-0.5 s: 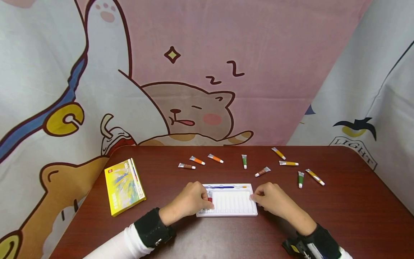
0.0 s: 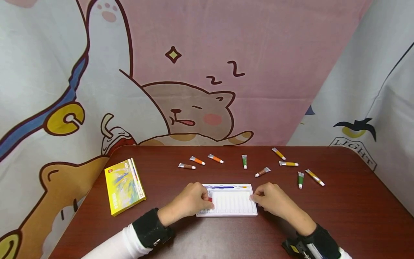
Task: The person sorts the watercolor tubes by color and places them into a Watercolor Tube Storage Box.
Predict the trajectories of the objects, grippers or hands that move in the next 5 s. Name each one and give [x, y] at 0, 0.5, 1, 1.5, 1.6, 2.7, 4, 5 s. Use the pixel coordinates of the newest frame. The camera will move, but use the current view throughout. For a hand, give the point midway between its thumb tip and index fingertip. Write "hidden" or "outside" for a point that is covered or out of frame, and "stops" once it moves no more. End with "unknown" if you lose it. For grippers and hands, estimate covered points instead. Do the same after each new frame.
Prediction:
brown watercolor tube: [187, 166] [188, 166] [189, 167] [187, 170] [187, 170] [195, 175] [215, 203] [215, 203]
left hand: [208, 209] [194, 174] [186, 165] [186, 173] [185, 173] [193, 183] [210, 207] [213, 208]

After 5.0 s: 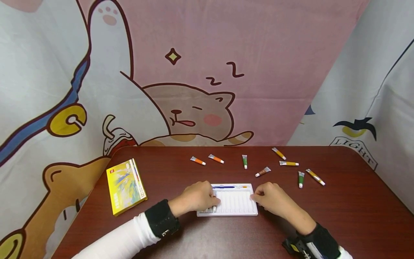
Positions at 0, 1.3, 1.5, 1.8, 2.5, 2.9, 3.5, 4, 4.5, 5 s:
right hand: [254, 202] [254, 202] [254, 202] [254, 202] [253, 202] [254, 202] [255, 198] [262, 176] [265, 177] [262, 174]

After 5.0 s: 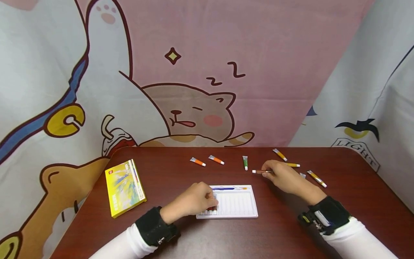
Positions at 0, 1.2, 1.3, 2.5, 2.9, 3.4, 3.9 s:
brown watercolor tube: [261, 172] [231, 190] [231, 190] [219, 204] stops
left hand: [213, 207] [232, 196] [230, 195] [215, 206] [215, 206] [217, 207] [216, 211]
right hand: [263, 176] [234, 191] [235, 190] [254, 202] stops

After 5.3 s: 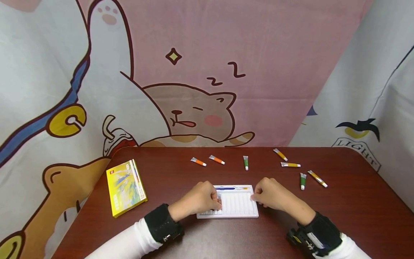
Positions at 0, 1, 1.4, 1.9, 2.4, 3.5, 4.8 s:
orange watercolor tube: [199, 162] [201, 163] [199, 165] [205, 168] [215, 187] [223, 203] [224, 203]
left hand: [217, 210] [198, 163] [199, 166] [203, 172] [212, 189] [220, 207] [220, 211]

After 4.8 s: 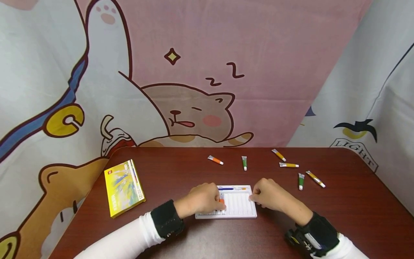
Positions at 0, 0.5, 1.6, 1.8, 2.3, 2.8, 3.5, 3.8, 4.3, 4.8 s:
orange watercolor tube: [215, 160] [215, 160] [215, 160] [215, 160] [215, 160] [218, 161] [215, 164] [220, 169] [231, 175] [232, 176]
left hand: [218, 211] [219, 211] [219, 211] [219, 205] [213, 165] [213, 159] [213, 163] [219, 169] [230, 178] [228, 179]
right hand: [252, 203] [252, 203] [252, 203] [252, 203] [252, 202] [252, 202] [252, 199] [240, 188] [230, 184] [231, 182]

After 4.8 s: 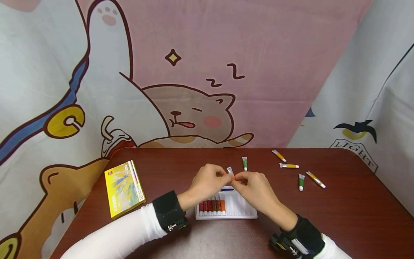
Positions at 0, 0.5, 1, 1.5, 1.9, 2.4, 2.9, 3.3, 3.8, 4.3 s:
orange watercolor tube: [232, 176] [232, 184] [230, 195] [228, 202] stops
left hand: [229, 180] [197, 199] [193, 207] stops
right hand: [232, 183] [232, 191] [231, 203] [229, 208] [229, 210] stops

